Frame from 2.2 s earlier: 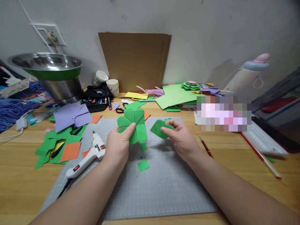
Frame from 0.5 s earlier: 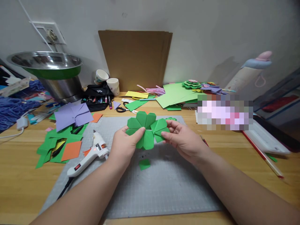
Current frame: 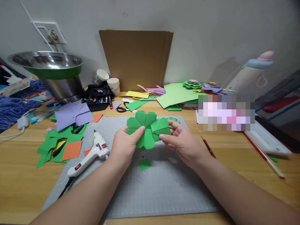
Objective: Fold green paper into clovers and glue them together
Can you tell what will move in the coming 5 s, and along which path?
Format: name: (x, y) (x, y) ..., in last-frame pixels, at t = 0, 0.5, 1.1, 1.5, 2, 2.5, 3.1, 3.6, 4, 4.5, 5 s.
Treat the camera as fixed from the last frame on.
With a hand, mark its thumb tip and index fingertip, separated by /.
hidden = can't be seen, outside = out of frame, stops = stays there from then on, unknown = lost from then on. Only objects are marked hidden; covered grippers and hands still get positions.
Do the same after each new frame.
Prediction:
large green paper clover: (144, 129) (145, 129) (144, 128) (146, 130) (146, 129) (148, 131) (151, 133) (151, 133) (151, 136) (149, 133) (149, 134)
folded green paper heart leaf: (160, 129) (161, 128) (160, 126) (160, 130) (158, 131) (158, 133) (161, 135) (162, 135) (161, 137) (159, 134) (159, 134)
left hand: (147, 126)/(144, 124) (147, 126)/(144, 124) (147, 126)/(144, 124) (149, 127)/(145, 125) (148, 127)/(146, 126) (150, 127)/(149, 126) (153, 131)/(153, 129) (154, 131)/(153, 131) (155, 134)/(154, 132) (153, 132)/(151, 131) (153, 132)/(152, 131)
right hand: (158, 135)/(160, 123) (159, 135)/(160, 122) (159, 133)/(162, 122) (155, 138)/(157, 127) (161, 130)/(166, 136) (160, 130)/(166, 136) (161, 129)/(154, 132) (161, 129)/(153, 131) (160, 130)/(152, 132) (161, 129)/(159, 134) (161, 130)/(160, 136)

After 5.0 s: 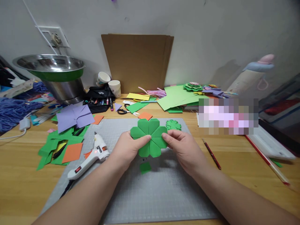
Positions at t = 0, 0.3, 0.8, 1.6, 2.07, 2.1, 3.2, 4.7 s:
large green paper clover: (150, 137) (146, 129) (163, 162) (160, 158) (158, 140) (159, 139) (157, 141) (158, 144)
left hand: (154, 135)/(153, 134) (148, 135)/(149, 132) (157, 153)/(163, 155) (155, 147)/(157, 151) (140, 130)/(143, 119) (138, 127)/(141, 119) (160, 140)/(158, 138) (155, 136)/(158, 135)
right hand: (162, 133)/(161, 139) (172, 122)/(166, 143) (163, 146)/(160, 153) (162, 147)/(154, 152) (161, 135)/(158, 136) (162, 134)/(158, 135) (166, 128)/(163, 135) (160, 133)/(157, 136)

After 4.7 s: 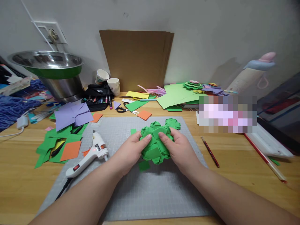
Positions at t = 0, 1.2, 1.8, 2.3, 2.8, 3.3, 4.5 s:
large green paper clover: (156, 142) (147, 138) (151, 134) (153, 142) (158, 145) (158, 146) (148, 136)
left hand: (154, 134)/(157, 133) (145, 134)/(148, 128) (150, 128)/(150, 126) (153, 133)/(151, 136) (153, 134)/(152, 137) (154, 135)/(152, 137) (146, 128)/(144, 129)
right hand: (159, 132)/(156, 134) (163, 145)/(156, 134) (154, 135)/(152, 135) (160, 129)/(158, 128) stops

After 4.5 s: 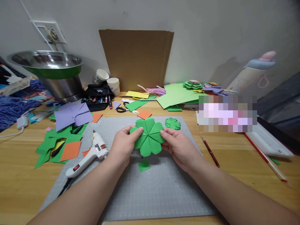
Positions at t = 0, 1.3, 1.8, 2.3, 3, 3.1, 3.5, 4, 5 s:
large green paper clover: (148, 136) (155, 141) (160, 133) (158, 134) (155, 139) (155, 139) (155, 140) (154, 141) (145, 131)
left hand: (146, 127)/(144, 129) (148, 126)/(148, 128) (153, 133)/(149, 139) (155, 134)/(150, 138) (156, 137)/(154, 136) (156, 137)/(154, 135) (155, 137)/(154, 137) (157, 139)/(155, 136) (149, 130)/(150, 129)

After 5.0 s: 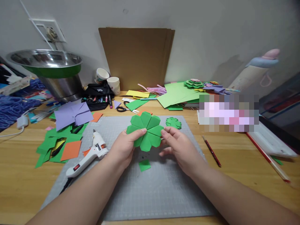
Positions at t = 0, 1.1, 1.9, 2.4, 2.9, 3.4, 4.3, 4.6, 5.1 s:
large green paper clover: (145, 131) (148, 132) (150, 132) (151, 134) (150, 134) (154, 140) (155, 139) (161, 146) (156, 158)
left hand: (149, 129)/(150, 128) (151, 130)/(152, 130) (152, 131)/(154, 133) (153, 133)/(154, 135) (153, 133)/(151, 135) (158, 140)/(158, 137) (159, 137)/(160, 135) (138, 118)/(147, 131) (155, 150)/(161, 149)
right hand: (159, 130)/(159, 134) (158, 133)/(158, 136) (159, 132)/(159, 137) (160, 132)/(160, 137) (158, 132)/(158, 137) (155, 140)/(152, 137) (155, 140)/(152, 136) (166, 145)/(161, 145) (159, 148)/(158, 156)

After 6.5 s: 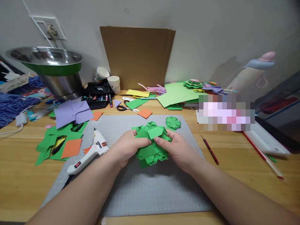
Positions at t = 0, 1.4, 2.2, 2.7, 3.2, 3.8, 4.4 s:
large green paper clover: (153, 144) (155, 144) (161, 133) (172, 123) stops
white hot glue gun: (93, 152) (93, 152) (93, 152) (96, 149) (106, 150) (122, 181) (120, 181)
left hand: (154, 142)/(155, 139) (158, 140)/(156, 134) (146, 123)/(142, 119) (104, 152)/(96, 148) (115, 157)/(114, 161) (128, 192)/(130, 200) (129, 191)/(116, 221)
right hand: (154, 137)/(152, 137) (155, 138)/(151, 139) (162, 129)/(159, 127) (174, 118)/(174, 119) (175, 118)/(174, 119) (173, 118)/(171, 117) (173, 119)/(171, 117)

